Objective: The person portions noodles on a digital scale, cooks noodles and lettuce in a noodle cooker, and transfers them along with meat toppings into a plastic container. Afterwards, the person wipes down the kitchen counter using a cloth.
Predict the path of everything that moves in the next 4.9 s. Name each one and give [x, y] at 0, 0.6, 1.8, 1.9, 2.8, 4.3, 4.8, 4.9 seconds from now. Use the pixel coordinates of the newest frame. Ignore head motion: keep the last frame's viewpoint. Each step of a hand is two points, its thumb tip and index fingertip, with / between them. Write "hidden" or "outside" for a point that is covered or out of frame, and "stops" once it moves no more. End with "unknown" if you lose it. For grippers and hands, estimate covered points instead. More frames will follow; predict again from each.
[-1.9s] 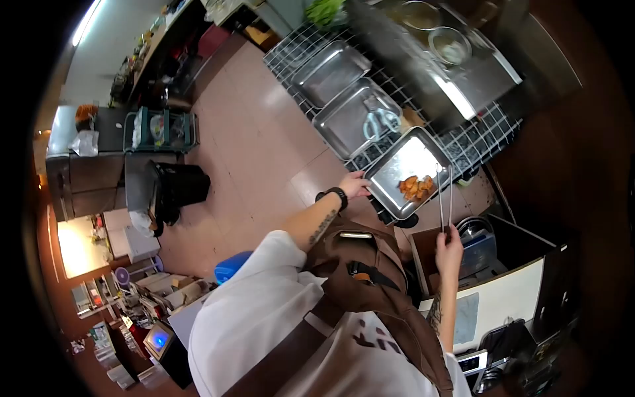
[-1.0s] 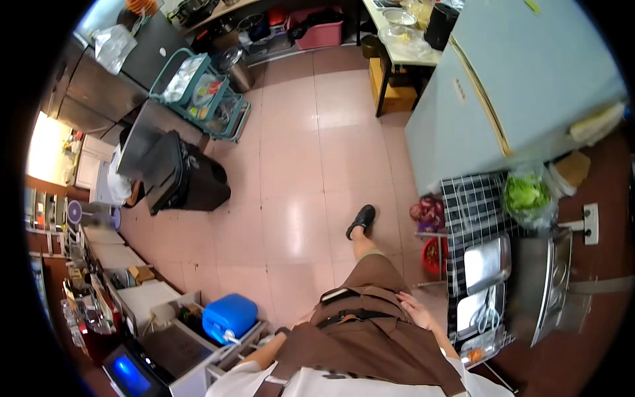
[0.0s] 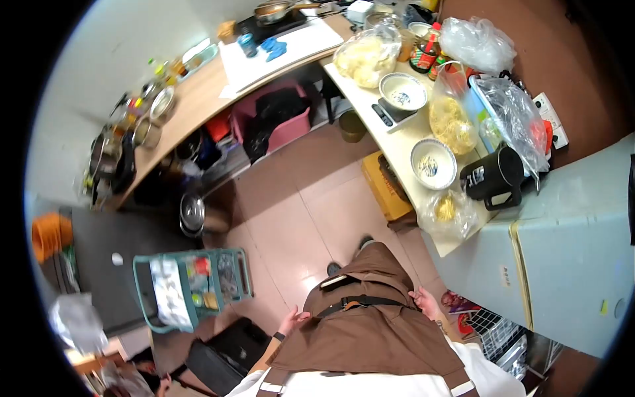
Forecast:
bundle of yellow noodles: hidden hidden hidden hidden hidden [497, 86] [406, 96] [407, 95]
left hand: [300, 311]/[308, 316] [284, 152]/[287, 146] [353, 71]/[363, 74] [372, 74]/[376, 76] [455, 88]/[456, 89] [420, 55]/[425, 55] [340, 69]/[342, 70] [330, 74]/[332, 76]
right hand: [419, 288]/[412, 297] [380, 173]/[372, 178] [365, 116]/[374, 115] [379, 116]/[385, 117] [461, 136]/[465, 135] [501, 71]/[507, 70] [417, 82]/[424, 79] [419, 79]/[425, 79]

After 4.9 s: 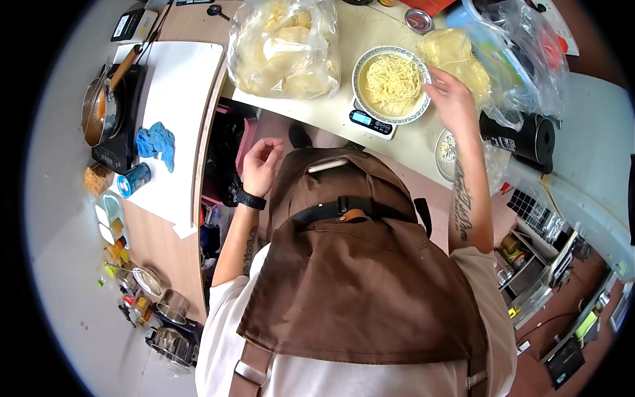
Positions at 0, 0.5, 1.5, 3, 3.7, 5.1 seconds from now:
left hand: [280, 148]/[281, 144] [263, 149]/[264, 146] [266, 158]/[266, 157] [498, 120]/[505, 116] [476, 94]/[480, 88] [484, 52]/[479, 42]
right hand: [427, 84]/[430, 70] [474, 68]/[479, 72] [429, 89]/[426, 79] [468, 80]/[468, 78] [466, 57]/[470, 55] [498, 86]/[500, 82]

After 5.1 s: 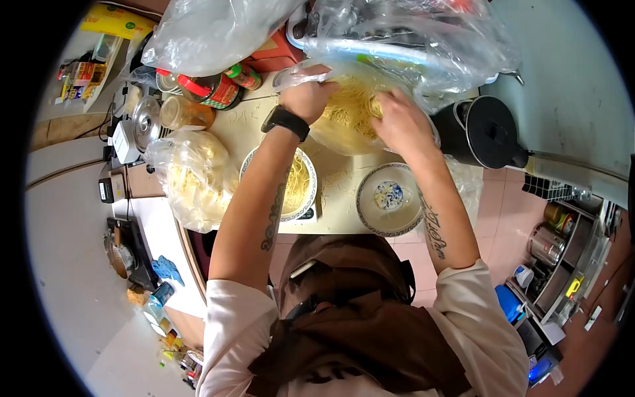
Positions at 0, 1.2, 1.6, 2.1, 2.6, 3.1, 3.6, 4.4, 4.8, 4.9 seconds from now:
clear plastic bag of thin yellow noodles: [349, 107] [343, 95] [360, 102] [356, 103] [350, 106] stops
bunch of long yellow noodles: [377, 105] [368, 99] [402, 70] [314, 114] [183, 215] [258, 176] [298, 243] [389, 198] [390, 201] [391, 204]
left hand: [335, 83]/[328, 74] [383, 129]/[372, 85] [354, 101]/[349, 93] unknown
right hand: [376, 111]/[382, 101] [375, 79]/[375, 68] [519, 13]/outside unknown

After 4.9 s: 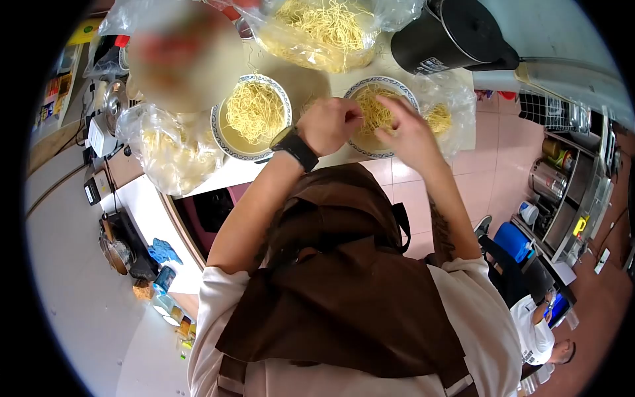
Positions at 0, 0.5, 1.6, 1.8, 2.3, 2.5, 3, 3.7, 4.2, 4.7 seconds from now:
bunch of long yellow noodles: [375, 111] [375, 110] [391, 125] [391, 125] [376, 121] stops
small bunch of noodle strands: hidden hidden [570, 179] [606, 217] [222, 136] hidden hidden hidden hidden hidden
left hand: [358, 121]/[357, 119] [343, 117]/[349, 110] [372, 118]/[371, 113] [376, 118]/[375, 111] [264, 202]/[262, 186] [233, 229]/[233, 223] [240, 245]/[239, 241] [234, 237]/[235, 234] stops

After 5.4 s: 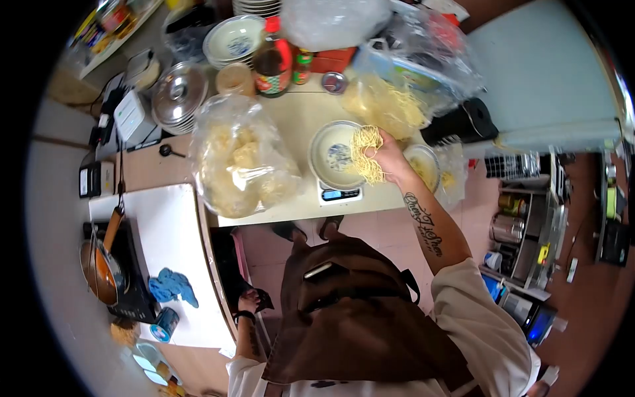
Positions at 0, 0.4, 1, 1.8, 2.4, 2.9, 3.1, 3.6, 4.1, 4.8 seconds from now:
bundle of yellow noodles: [368, 154] [474, 204] [547, 225] [559, 127] [550, 121] [547, 124] [543, 122] hidden hidden hidden
noodle strainer basket with wooden handle: hidden hidden hidden [544, 118] [544, 118] [549, 123] [547, 123] [563, 143] hidden hidden
left hand: [251, 292]/[255, 289] [285, 263]/[287, 261] [417, 240]/[410, 240] [498, 200]/[495, 200] [515, 210]/[512, 212] [521, 211]/[517, 213] [516, 218]/[512, 220] [508, 236]/[503, 237] [482, 265]/[476, 266] [405, 299]/[403, 299]
right hand: [359, 154]/[358, 135] [491, 202]/[483, 182] [554, 224]/[551, 217] [559, 124]/[559, 122] [555, 112]/[554, 109] [551, 112]/[550, 109] [549, 110]/[548, 107] [541, 183]/[538, 180] [512, 209]/[510, 206] [394, 109]/[380, 94]

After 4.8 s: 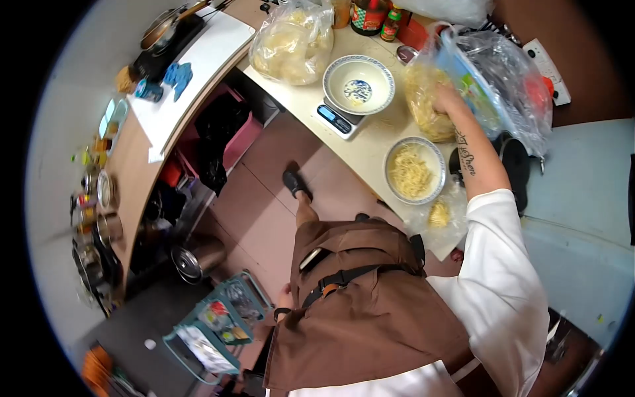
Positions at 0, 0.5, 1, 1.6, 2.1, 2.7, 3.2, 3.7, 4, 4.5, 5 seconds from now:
bundle of yellow noodles: hidden [457, 103] [498, 81] [396, 24] [367, 81] [364, 83] [364, 83] [364, 83] [360, 80] [356, 95] [375, 63]
left hand: [296, 284]/[296, 283] [211, 181]/[213, 181] [251, 160]/[252, 159] [249, 141]/[252, 143] [253, 105]/[255, 106] [294, 78]/[307, 67] [321, 84]/[329, 75] [348, 63]/[348, 68] [314, 78]/[315, 80] [262, 96]/[263, 98] [268, 111]/[267, 113]
right hand: [439, 103]/[436, 84] [455, 101]/[464, 90] [508, 78]/[517, 71] [423, 19]/[440, 23] [377, 79]/[394, 73] [388, 133]/[399, 132] [382, 171]/[393, 167] [388, 152]/[398, 145] [364, 88]/[360, 60] [352, 91]/[351, 81] [366, 63]/[397, 60]

